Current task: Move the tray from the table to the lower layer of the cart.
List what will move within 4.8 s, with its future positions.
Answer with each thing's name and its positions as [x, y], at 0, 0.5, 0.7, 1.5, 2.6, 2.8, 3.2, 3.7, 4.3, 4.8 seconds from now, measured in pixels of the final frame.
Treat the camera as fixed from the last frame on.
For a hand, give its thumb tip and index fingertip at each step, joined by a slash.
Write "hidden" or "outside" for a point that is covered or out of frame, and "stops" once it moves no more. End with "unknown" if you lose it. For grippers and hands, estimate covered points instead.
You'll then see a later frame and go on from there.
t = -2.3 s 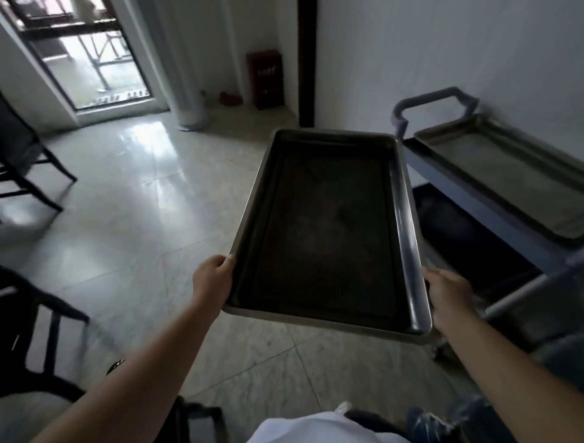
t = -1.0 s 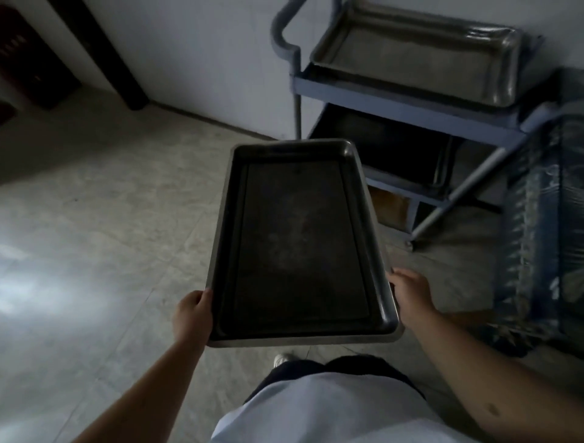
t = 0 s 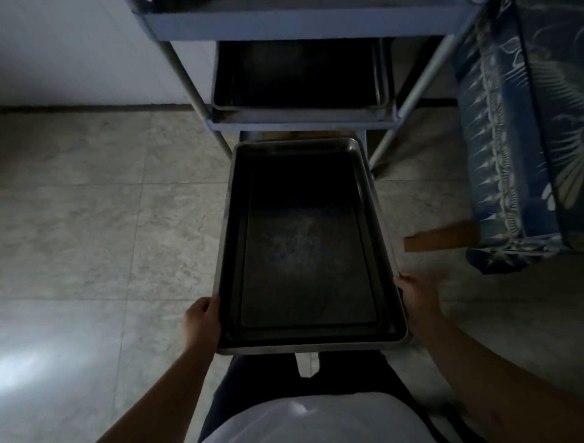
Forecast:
dark metal tray: [307, 245] [289, 201] [290, 192] [292, 181] [307, 169] [304, 166] [302, 163] [302, 161] [302, 159] [300, 148]
left hand: [214, 296]/[223, 311] [227, 238]/[232, 248] [236, 223]/[241, 231] [251, 201]/[254, 208] [275, 202]/[278, 205] [271, 183]/[274, 184] [277, 180]/[281, 180] [289, 182]/[292, 182] [303, 180]/[305, 179] [292, 165]/[294, 166]
right hand: [392, 280]/[388, 283] [354, 238]/[351, 237] [347, 220]/[346, 223] [335, 189]/[334, 185] [354, 180]/[347, 188] [357, 175]/[352, 182] [339, 183]/[336, 189] [345, 178]/[340, 182] [335, 193]/[340, 186] [353, 171]/[357, 165]

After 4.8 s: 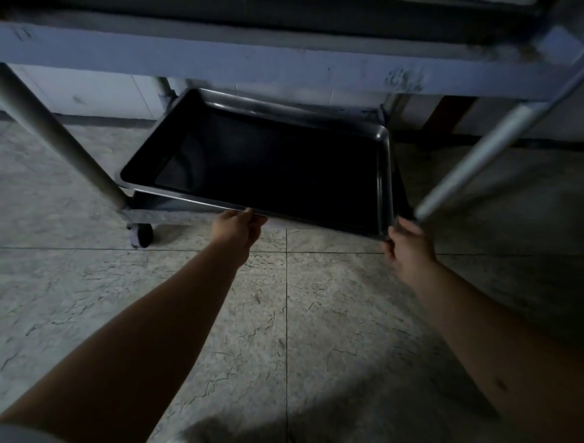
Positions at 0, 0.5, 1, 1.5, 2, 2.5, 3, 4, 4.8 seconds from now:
dark metal tray: [272, 166] [270, 156] [270, 155] [271, 150] [275, 143] stops
left hand: [252, 210]/[258, 214] [271, 216]/[276, 218] [270, 251]/[264, 213] [287, 251]/[273, 211] [292, 280]/[269, 224] unknown
right hand: [389, 229]/[394, 217] [385, 211]/[389, 207] [324, 250]/[336, 211] [318, 258]/[333, 209] [317, 275]/[344, 224] unknown

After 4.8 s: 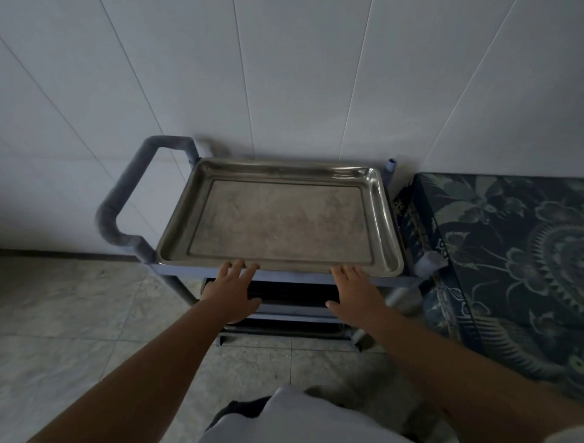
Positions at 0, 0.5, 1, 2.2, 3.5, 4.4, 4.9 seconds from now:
dark metal tray: [287, 327] [287, 327] [287, 327] [287, 327] [287, 327] [278, 311] [277, 316]
dark metal tray: [290, 294] [290, 294] [290, 294] [281, 275] [279, 288] hidden hidden
left hand: [260, 298]/[255, 260] [240, 341]/[235, 295] [227, 374]/[224, 327] [262, 335]/[252, 306] [265, 373]/[261, 346] [269, 350]/[264, 326] [267, 353]/[262, 332]
right hand: [326, 299]/[333, 264] [307, 353]/[323, 307] [277, 385]/[299, 340] [289, 337]/[297, 307] [287, 372]/[296, 339] [289, 353]/[299, 328] [287, 362]/[297, 334]

